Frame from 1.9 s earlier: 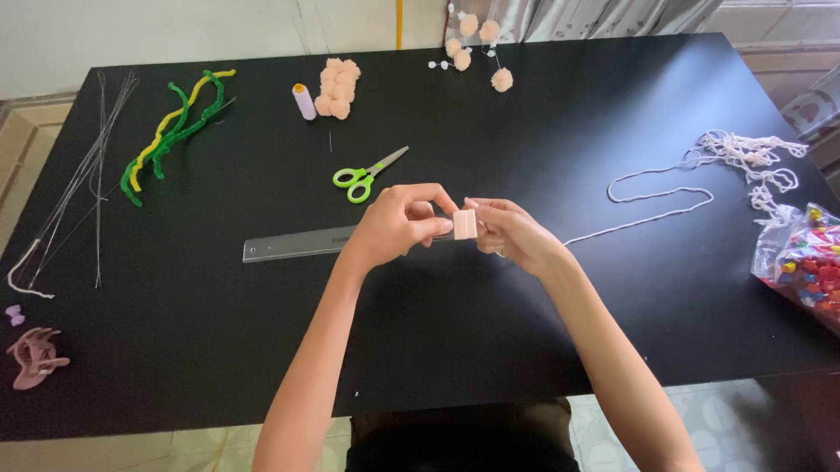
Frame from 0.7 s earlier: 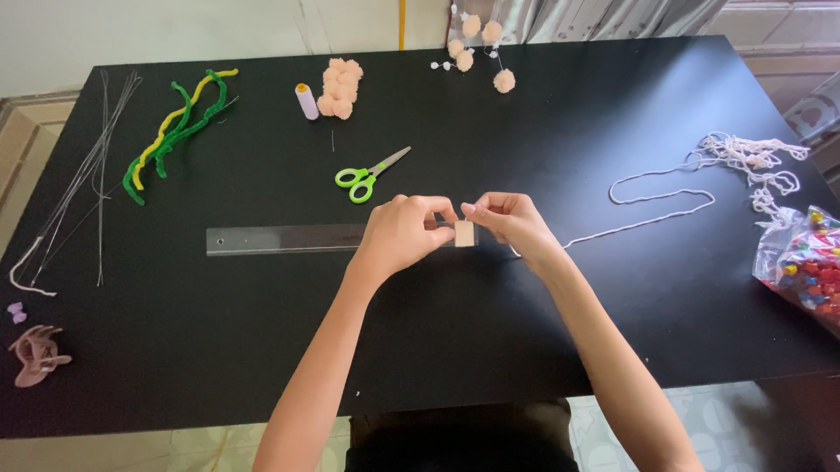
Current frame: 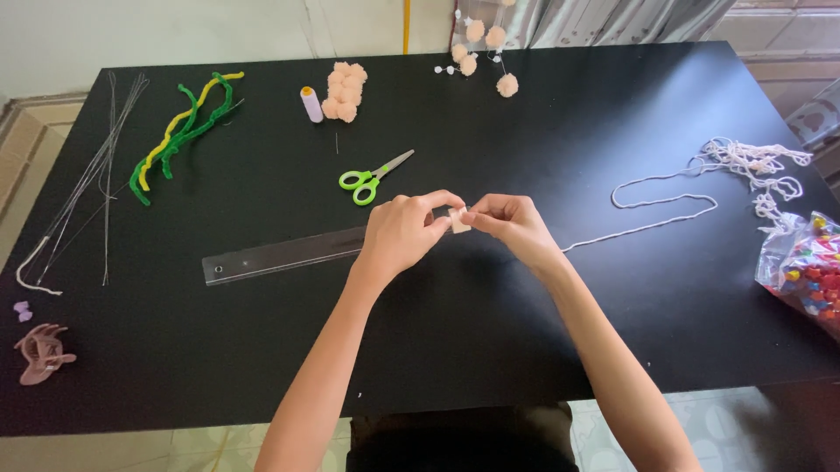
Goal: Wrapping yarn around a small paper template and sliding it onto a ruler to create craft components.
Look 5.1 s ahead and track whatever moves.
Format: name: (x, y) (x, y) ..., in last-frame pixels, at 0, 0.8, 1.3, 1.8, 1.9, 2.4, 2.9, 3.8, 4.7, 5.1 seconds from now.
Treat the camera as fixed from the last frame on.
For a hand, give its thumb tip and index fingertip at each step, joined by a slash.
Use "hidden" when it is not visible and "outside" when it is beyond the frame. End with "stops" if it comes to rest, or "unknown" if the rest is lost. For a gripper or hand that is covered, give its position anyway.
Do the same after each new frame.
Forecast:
left hand: (446, 219)/(459, 209) (437, 200)/(449, 183) (441, 197)/(451, 181) (442, 201)/(455, 183) (444, 202)/(459, 184) (451, 216)/(468, 199) (456, 226)/(470, 213) (459, 237)/(471, 228) (452, 234)/(465, 222) (451, 228)/(462, 216)
right hand: (463, 215)/(462, 224) (465, 220)/(462, 226) (464, 221)/(462, 227) (470, 214)/(465, 224) (470, 213)/(468, 225) (471, 209)/(478, 234) (479, 206)/(474, 225) (476, 203)/(476, 226) (464, 209)/(474, 225) (465, 207)/(475, 224)

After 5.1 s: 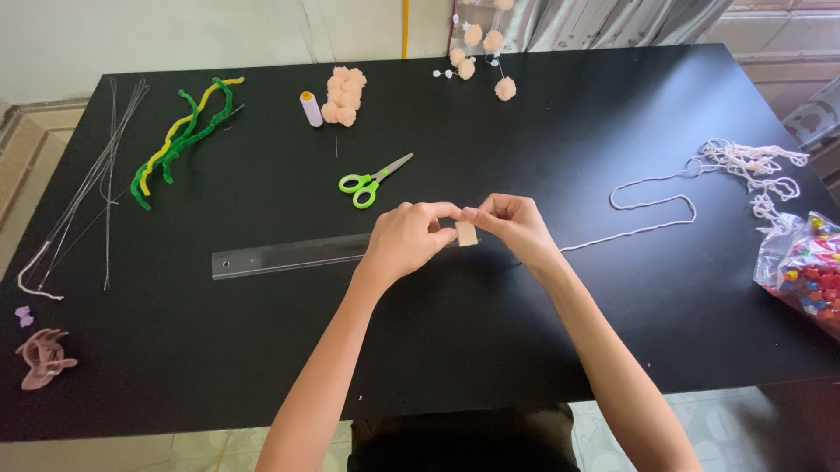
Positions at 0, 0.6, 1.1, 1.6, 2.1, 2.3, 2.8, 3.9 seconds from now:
left hand: (450, 231)/(461, 219) (436, 206)/(446, 189) (436, 203)/(445, 187) (437, 203)/(445, 186) (445, 212)/(457, 195) (448, 214)/(462, 200) (452, 227)/(463, 216) (453, 242)/(465, 238)
right hand: (464, 210)/(474, 226) (465, 215)/(461, 220) (463, 220)/(457, 223) (465, 220)/(460, 225) (468, 218)/(464, 228) (471, 216)/(465, 228) (474, 214)/(468, 227) (470, 208)/(472, 229)

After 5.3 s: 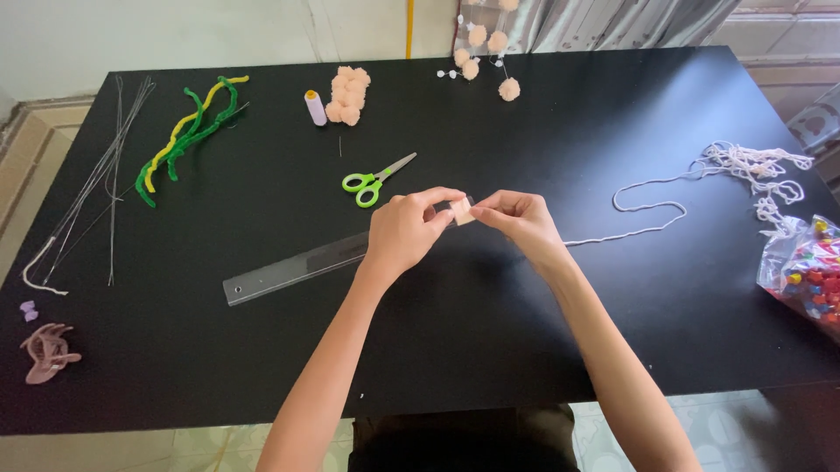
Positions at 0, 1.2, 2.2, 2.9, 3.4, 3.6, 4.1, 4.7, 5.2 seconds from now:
left hand: (452, 214)/(463, 196) (446, 204)/(451, 195) (453, 217)/(467, 215) (456, 228)/(469, 230) (455, 228)/(467, 231) (454, 227)/(464, 232) (453, 222)/(471, 217) (443, 208)/(462, 199) (441, 202)/(459, 189)
right hand: (472, 210)/(471, 213) (471, 220)/(466, 221) (477, 207)/(479, 229) (477, 207)/(478, 228) (475, 210)/(480, 225) (472, 212)/(477, 227) (469, 212)/(477, 223) (474, 212)/(474, 213) (473, 217)/(470, 214)

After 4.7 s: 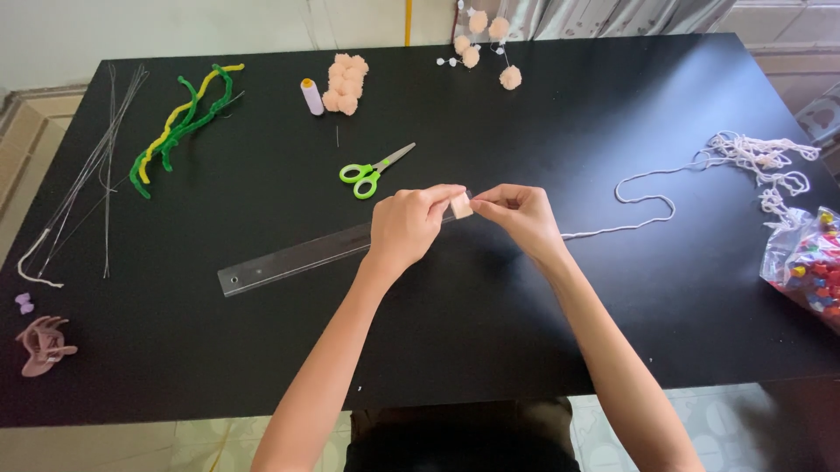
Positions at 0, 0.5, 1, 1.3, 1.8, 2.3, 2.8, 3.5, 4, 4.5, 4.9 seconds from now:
left hand: (441, 199)/(461, 190) (439, 194)/(458, 180) (440, 192)/(459, 179) (438, 193)/(460, 179) (441, 200)/(463, 187) (450, 207)/(447, 194) (457, 221)/(454, 214) (455, 224)/(455, 219) (452, 218)/(456, 208) (448, 205)/(467, 195) (441, 196)/(460, 182)

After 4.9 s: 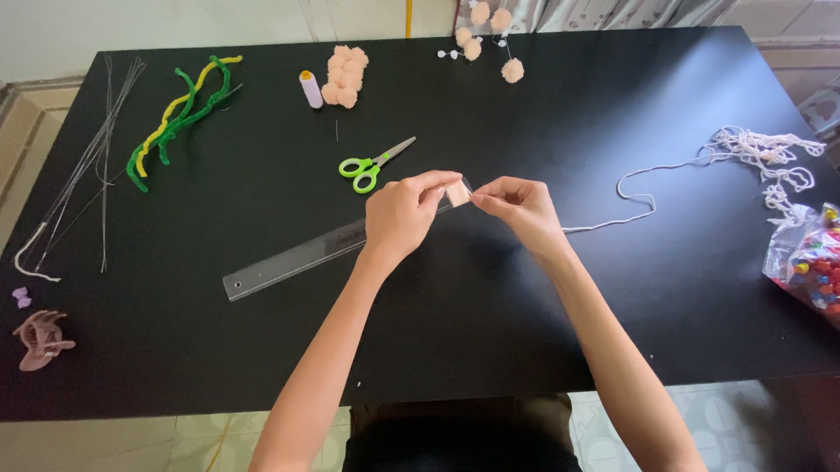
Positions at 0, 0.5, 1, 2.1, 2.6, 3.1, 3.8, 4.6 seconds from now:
clear plastic ruler: (345, 237) (347, 239) (350, 238) (354, 235) (354, 240) (344, 246) (385, 212) (420, 204)
pale pink yarn: (629, 220) (628, 219) (630, 220) (630, 220) (628, 221) (627, 224) (636, 184) (650, 187)
left hand: (441, 191)/(461, 177) (437, 184)/(457, 170) (439, 183)/(457, 172) (452, 198)/(459, 201) (451, 201)/(462, 210) (452, 201)/(459, 219) (467, 221)/(489, 195) (448, 240)/(488, 201)
right hand: (473, 197)/(472, 199) (472, 203)/(469, 203) (470, 203)/(467, 206) (475, 204)/(479, 215) (473, 205)/(479, 217) (470, 205)/(477, 221) (471, 213)/(475, 226) (462, 219)/(466, 237)

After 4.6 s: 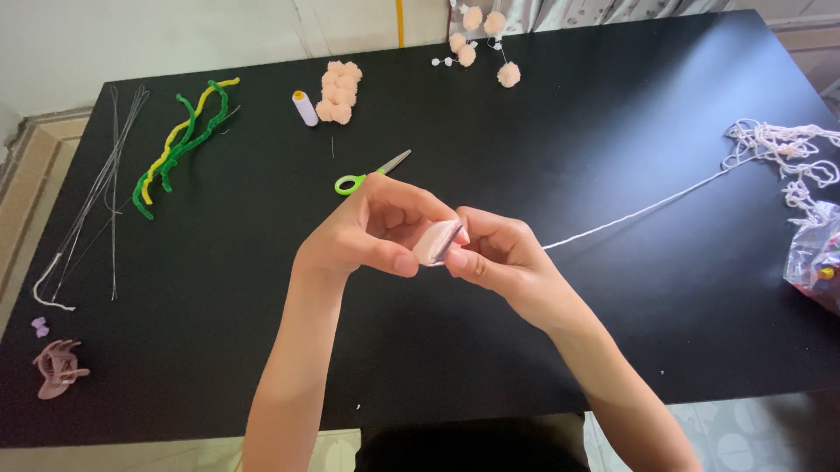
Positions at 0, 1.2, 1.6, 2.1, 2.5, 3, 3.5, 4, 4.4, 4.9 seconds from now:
clear plastic ruler: (394, 240) (288, 242) (301, 243) (383, 245) (363, 251) (369, 250) (363, 248) (380, 252) (366, 268) (335, 276)
pale pink yarn: (637, 212) (643, 214) (643, 213) (651, 223) (639, 225) (627, 230) (630, 225) (641, 216) (648, 219) (639, 238)
left hand: (423, 277)/(466, 232) (455, 228)/(452, 179) (471, 224)/(459, 174) (456, 254)/(420, 228) (445, 288)/(395, 256) (445, 297)/(386, 276) (459, 297)/(392, 281) (480, 267)/(445, 214) (487, 255)/(485, 194) (474, 237)/(471, 191)
right hand: (441, 250)/(447, 267) (479, 233)/(483, 246) (486, 277)/(496, 291) (454, 332)/(480, 346) (452, 342)/(474, 354) (447, 363)/(475, 372) (462, 354)/(489, 366) (502, 312)/(529, 329) (524, 301)/(550, 320) (523, 236)/(496, 229)

